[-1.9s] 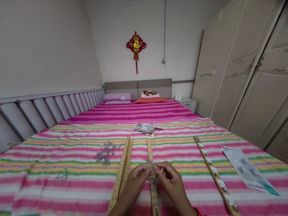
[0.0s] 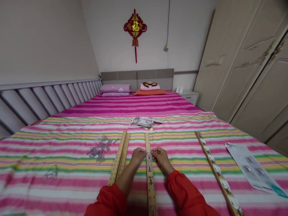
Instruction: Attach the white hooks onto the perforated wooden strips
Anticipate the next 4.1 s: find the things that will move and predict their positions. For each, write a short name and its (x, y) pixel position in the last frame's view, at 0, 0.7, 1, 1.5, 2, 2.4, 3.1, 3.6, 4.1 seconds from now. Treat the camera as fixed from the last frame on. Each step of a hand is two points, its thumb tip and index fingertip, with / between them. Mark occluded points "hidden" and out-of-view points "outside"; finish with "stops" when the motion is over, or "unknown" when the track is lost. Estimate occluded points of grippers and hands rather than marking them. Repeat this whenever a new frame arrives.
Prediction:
clear adhesive hook: hidden hidden hidden hidden hidden hidden (97, 150) (96, 150) (119, 147)
left hand: (149, 152)/(146, 152) (147, 153)/(145, 153) (147, 153)/(145, 151) (152, 155)/(151, 151) (143, 155)/(143, 148) (94, 157)/(98, 154) (94, 153)/(96, 154) (98, 151)/(97, 150) (118, 148)/(115, 147)
right hand: (150, 151)/(153, 151) (150, 151)/(152, 151) (151, 151)/(153, 151) (151, 158)/(152, 150) (152, 156)/(152, 150) (152, 156)/(152, 151) (152, 155)/(152, 151) (152, 155)/(152, 151) (154, 151)/(155, 150)

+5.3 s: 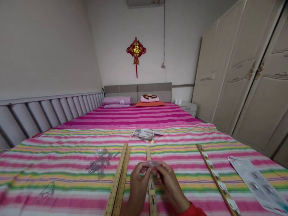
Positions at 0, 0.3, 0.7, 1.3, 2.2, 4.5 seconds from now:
clear adhesive hook: (152, 164) (153, 165) (153, 167) (153, 165) (149, 158) (149, 160)
left hand: (152, 168)/(151, 168) (150, 170)/(151, 169) (154, 169)/(151, 170) (150, 164)/(148, 166) (148, 157)/(146, 157) (135, 154)/(134, 157)
right hand: (155, 164)/(155, 167) (157, 168)/(154, 161) (156, 166)/(155, 159) (157, 160)/(157, 164) (151, 155)/(152, 155) (152, 159)/(153, 154)

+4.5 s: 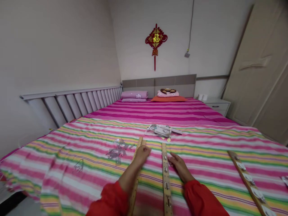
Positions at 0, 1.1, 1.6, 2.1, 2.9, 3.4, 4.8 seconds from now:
clear adhesive hook: hidden (113, 153) (150, 156) (170, 162) (167, 166) (169, 168) (165, 146)
left hand: (150, 149)/(149, 152) (113, 155)/(111, 156) (145, 156)/(143, 155) (167, 164)/(164, 164) (165, 167)/(163, 164) (165, 173)/(164, 170) (164, 146)/(163, 145)
right hand: (168, 157)/(169, 152) (171, 161)/(172, 160) (160, 160)/(157, 156) (168, 162)/(167, 164) (172, 165)/(171, 164) (171, 173)/(168, 159) (168, 144)/(169, 145)

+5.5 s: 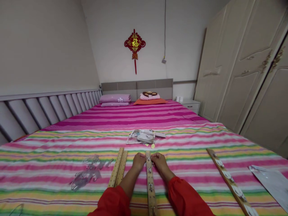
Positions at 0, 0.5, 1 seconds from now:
left hand: (146, 158)/(144, 158) (147, 160)/(148, 154) (152, 159)/(151, 154)

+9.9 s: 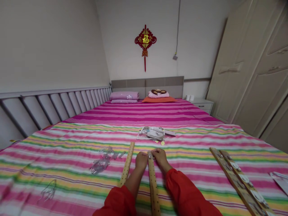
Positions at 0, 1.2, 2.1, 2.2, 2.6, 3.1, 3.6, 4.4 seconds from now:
clear adhesive hook: hidden hidden (124, 160) (125, 161) (143, 192) (147, 213) (156, 202) (151, 172)
right hand: (151, 151)/(153, 153) (153, 150)/(155, 155) (157, 157)/(160, 163) (158, 158)/(160, 164) (144, 204)/(148, 180) outside/(145, 212) (160, 204)/(162, 206) (155, 174)/(157, 174)

